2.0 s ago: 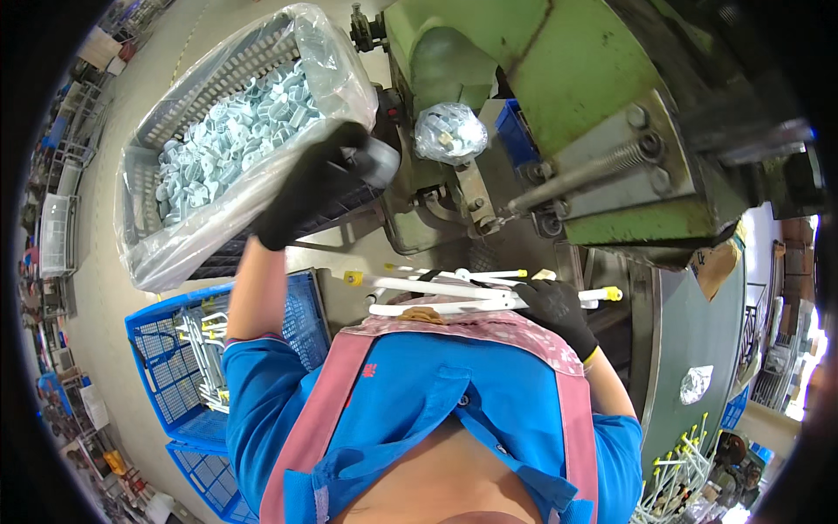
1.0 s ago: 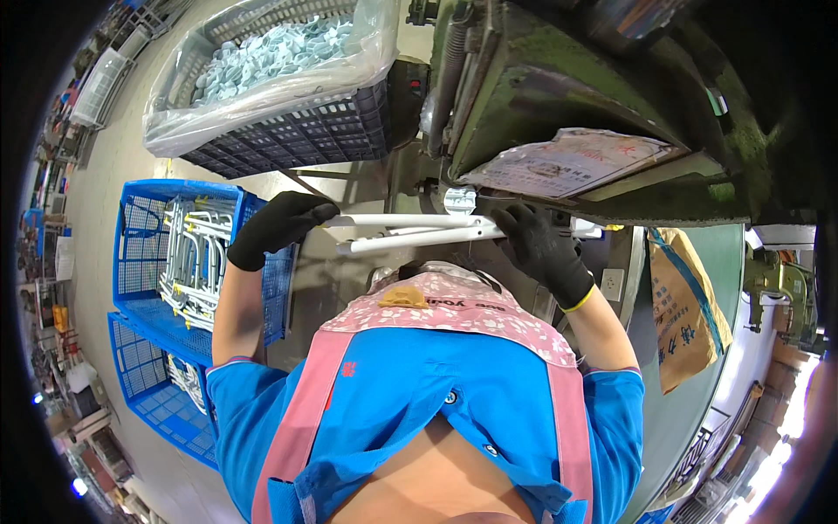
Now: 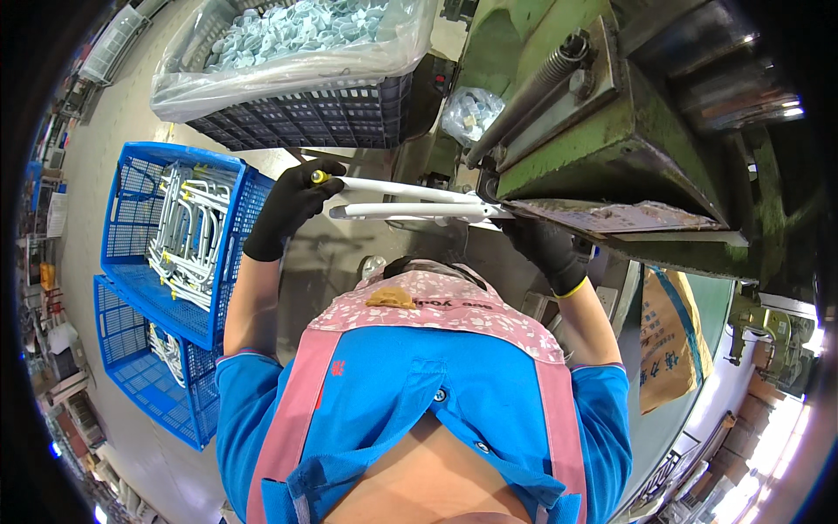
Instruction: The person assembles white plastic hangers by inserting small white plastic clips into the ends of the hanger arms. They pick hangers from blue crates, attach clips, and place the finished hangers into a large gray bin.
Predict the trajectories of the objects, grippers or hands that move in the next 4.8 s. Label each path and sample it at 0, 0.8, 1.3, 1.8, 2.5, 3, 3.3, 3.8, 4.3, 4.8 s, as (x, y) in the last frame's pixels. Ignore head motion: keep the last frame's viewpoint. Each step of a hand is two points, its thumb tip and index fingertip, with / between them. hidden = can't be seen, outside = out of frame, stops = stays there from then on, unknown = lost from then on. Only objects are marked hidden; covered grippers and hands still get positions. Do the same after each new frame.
white tube hanger frame with yellow end caps: (439, 204) (446, 212) (447, 205) (470, 213) (467, 212) (460, 212) (459, 207) (459, 208) (457, 221) (371, 320)
round pale plastic clip: hidden hidden hidden (469, 207) (473, 206) (473, 211) (480, 208) (481, 208) (480, 223) (389, 312)
left hand: (338, 182)/(344, 175) (379, 220)/(371, 202) (423, 305)/(444, 275) (469, 226)/(470, 189) (474, 224)/(475, 198) (415, 175)/(424, 148) (409, 165)/(408, 159) (412, 169)/(408, 162) (393, 191)/(398, 172) (354, 354)/(340, 344)
right hand: (498, 220)/(499, 197) (511, 228)/(500, 208) (496, 241)/(500, 212) (495, 229)/(505, 196) (503, 235)/(510, 209) (506, 235)/(516, 218) (504, 235)/(514, 213) (507, 233)/(520, 222) (509, 255)/(524, 232) (429, 318)/(424, 306)

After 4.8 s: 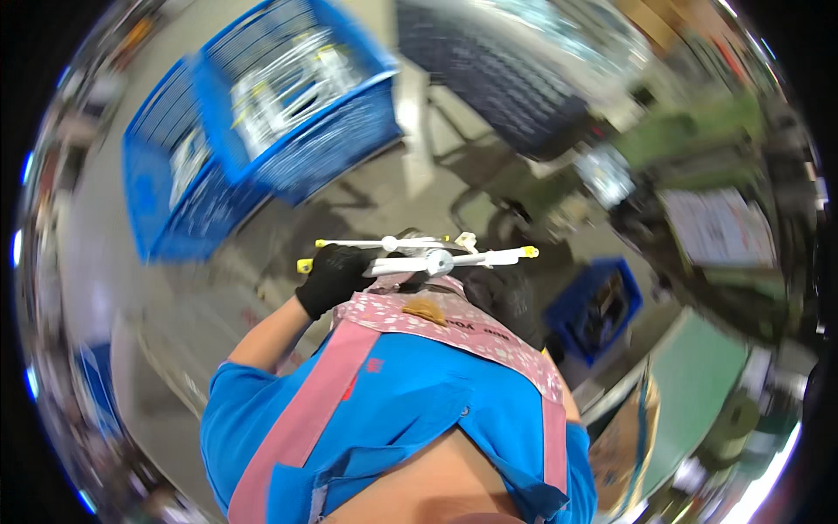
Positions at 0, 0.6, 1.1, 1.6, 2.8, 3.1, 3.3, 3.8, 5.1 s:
white tube hanger frame with yellow end caps: (419, 258) (204, 281) (110, 431) (119, 448) (199, 433) (218, 417) (227, 411) (243, 398) (261, 397)
round pale plastic clip: (439, 263) (181, 264) (88, 377) hidden (183, 409) (208, 383) (220, 376) (237, 367) (263, 370)
left hand: (376, 276)/(372, 258) (233, 370)/(200, 340) (165, 437)/(158, 434) (196, 457)/(203, 457) (210, 415)/(211, 412) (238, 400)/(237, 396) (248, 393)/(246, 389) (265, 384)/(261, 381) (289, 390)/(286, 387)
right hand: (469, 293)/(472, 281) (222, 274)/(224, 266) unknown

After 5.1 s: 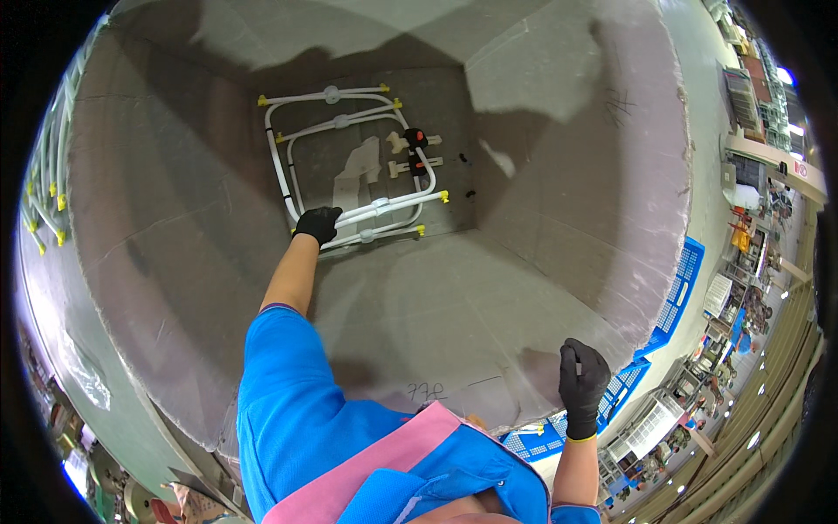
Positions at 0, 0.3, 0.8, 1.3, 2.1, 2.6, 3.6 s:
white tube hanger frame with yellow end caps: (354, 155) (359, 163) (388, 149) (370, 203) (360, 200) (355, 150) (369, 239)
round pale plastic clip: (381, 206) (385, 215) (416, 201) (390, 258) (384, 238) (378, 193) (392, 277)
left hand: (331, 228)/(337, 217) (335, 236)/(341, 223) (358, 234)/(363, 214) (337, 281)/(344, 260) (335, 275)/(338, 254) (326, 215)/(332, 202) (338, 313)/(344, 291)

